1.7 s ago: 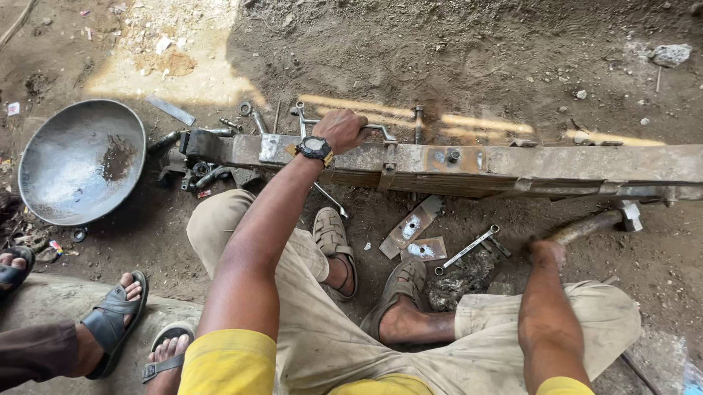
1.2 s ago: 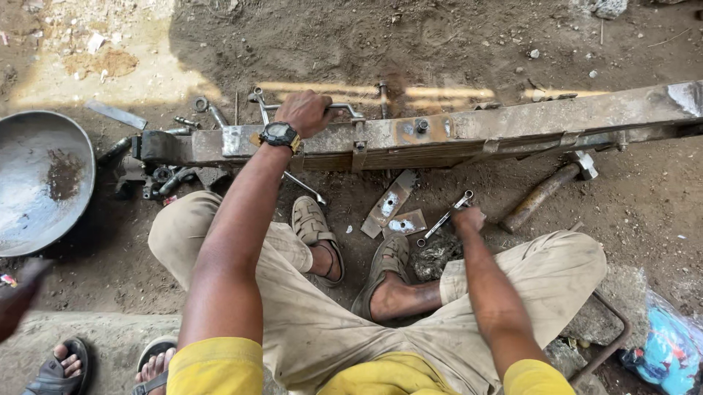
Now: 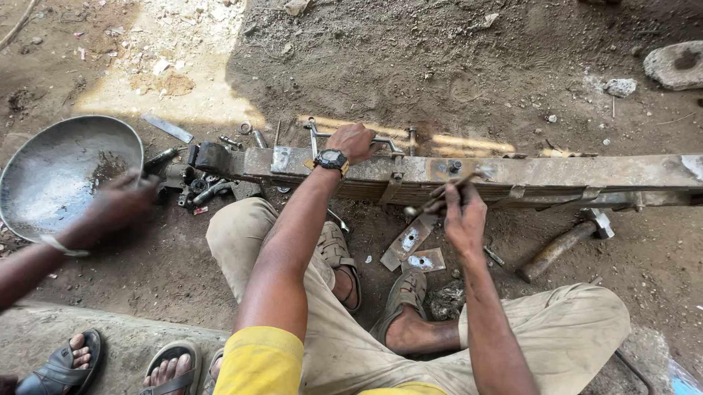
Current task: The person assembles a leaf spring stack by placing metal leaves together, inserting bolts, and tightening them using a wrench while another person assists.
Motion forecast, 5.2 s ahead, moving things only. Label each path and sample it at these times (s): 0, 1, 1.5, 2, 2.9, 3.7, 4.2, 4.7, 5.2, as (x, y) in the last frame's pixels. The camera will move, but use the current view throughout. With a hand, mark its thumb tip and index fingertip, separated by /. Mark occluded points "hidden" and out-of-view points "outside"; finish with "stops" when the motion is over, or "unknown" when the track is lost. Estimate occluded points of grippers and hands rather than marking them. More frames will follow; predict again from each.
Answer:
long offset ring spanner: (444, 194) (452, 185) (453, 196) (459, 185) (381, 171) (388, 170) (376, 171) (355, 179) (352, 178)
right hand: (447, 188)/(441, 187) (487, 183)/(464, 178) (544, 197)/(513, 202) (517, 172)/(510, 189) (377, 152)/(383, 172) (476, 109)/(432, 117) (434, 113)/(424, 57) (380, 127)/(382, 75) (338, 171)/(353, 140)

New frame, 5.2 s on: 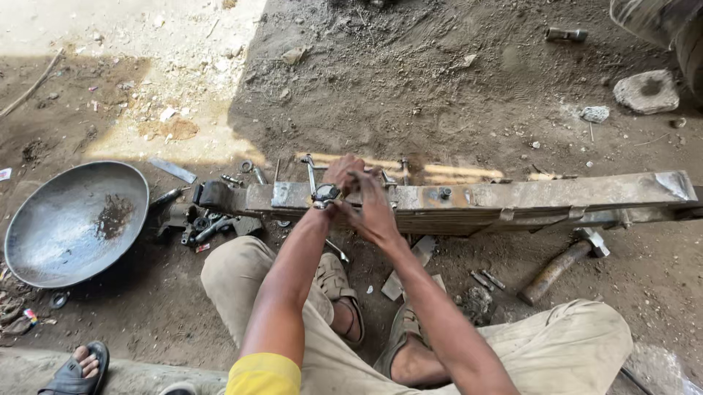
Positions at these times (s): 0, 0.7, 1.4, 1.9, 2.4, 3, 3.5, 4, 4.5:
long offset ring spanner: (354, 205) (456, 218) (449, 209) (375, 192) (429, 212) (443, 219) (385, 206) (451, 216) (442, 217)
right hand: (340, 198)/(353, 170) (481, 210)/(458, 212) (515, 199)/(496, 200) (354, 179)/(353, 192) (463, 187)/(450, 199) (490, 225)/(482, 230) (385, 181)/(377, 196) (506, 198)/(497, 210) (491, 221)/(484, 229)

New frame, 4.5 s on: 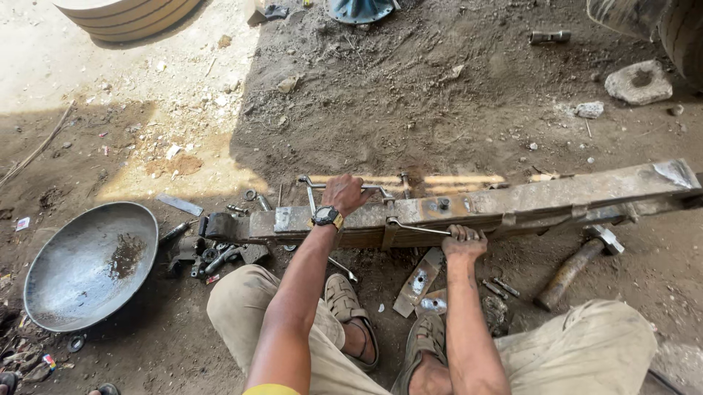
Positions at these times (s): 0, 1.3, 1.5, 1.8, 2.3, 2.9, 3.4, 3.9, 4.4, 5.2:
long offset ring spanner: (436, 232) (348, 226) (410, 227) (446, 234) (435, 231) (409, 227) (439, 227) (439, 221) (369, 219) (444, 223)
right hand: (485, 231)/(478, 240) (317, 226)/(329, 231) (448, 212)/(422, 224) (510, 236)/(485, 235) (491, 240)/(469, 233) (447, 207)/(423, 220) (499, 226)/(476, 229) (507, 217)/(479, 219) (364, 205)/(355, 216) (505, 217)/(478, 220)

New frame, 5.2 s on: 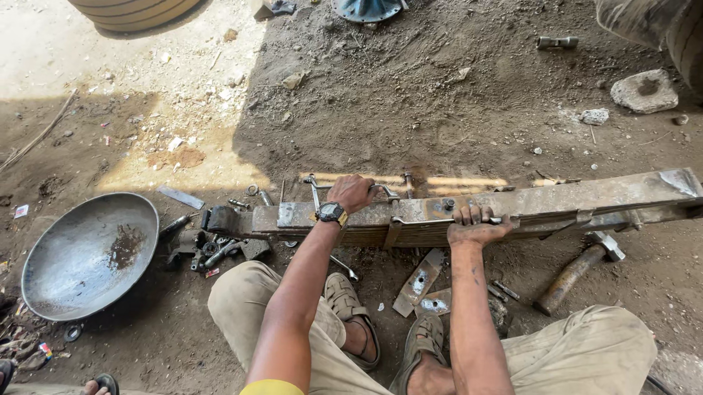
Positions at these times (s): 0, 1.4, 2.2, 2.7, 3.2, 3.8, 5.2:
long offset ring spanner: (448, 222) (438, 226) (397, 223) (440, 232) (430, 231) (360, 217) (435, 232)
right hand: (509, 217)/(482, 219) (462, 221)/(448, 223) (390, 220)/(389, 227) (462, 226)/(449, 229) (446, 220)/(436, 220) (348, 216)/(358, 214) (453, 226)/(442, 226)

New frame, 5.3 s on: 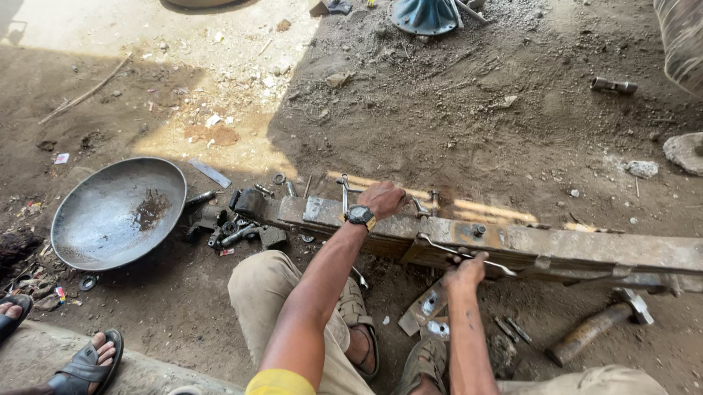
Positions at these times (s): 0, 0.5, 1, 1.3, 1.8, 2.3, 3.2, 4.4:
long offset ring spanner: (467, 256) (403, 233) (470, 251) (472, 259) (448, 262) (458, 258) (399, 234) (485, 252)
right hand: (491, 254)/(476, 251) (388, 228)/(396, 226) (484, 245)/(465, 245) (495, 257)/(482, 256) (468, 265)/(460, 261) (523, 275)/(506, 269) (392, 233)/(388, 240) (560, 262)/(530, 253)

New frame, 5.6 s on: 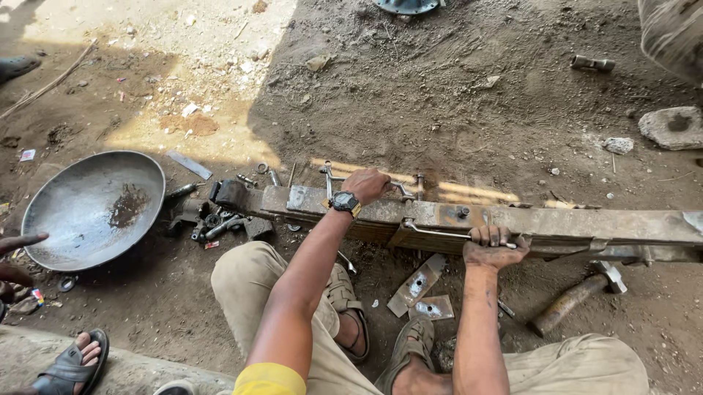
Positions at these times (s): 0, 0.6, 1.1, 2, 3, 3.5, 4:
long offset ring spanner: (460, 235) (460, 229) (433, 219) (458, 234) (414, 223) (457, 234) (457, 228)
offset ring spanner: (369, 181) (371, 182) (385, 182) (367, 181) stops
right hand: (523, 236)/(505, 242) (524, 229)/(505, 238) (437, 192)/(422, 206) (525, 231)/(503, 238) (425, 195)/(413, 202) (521, 232)/(503, 241) (522, 217)/(505, 230)

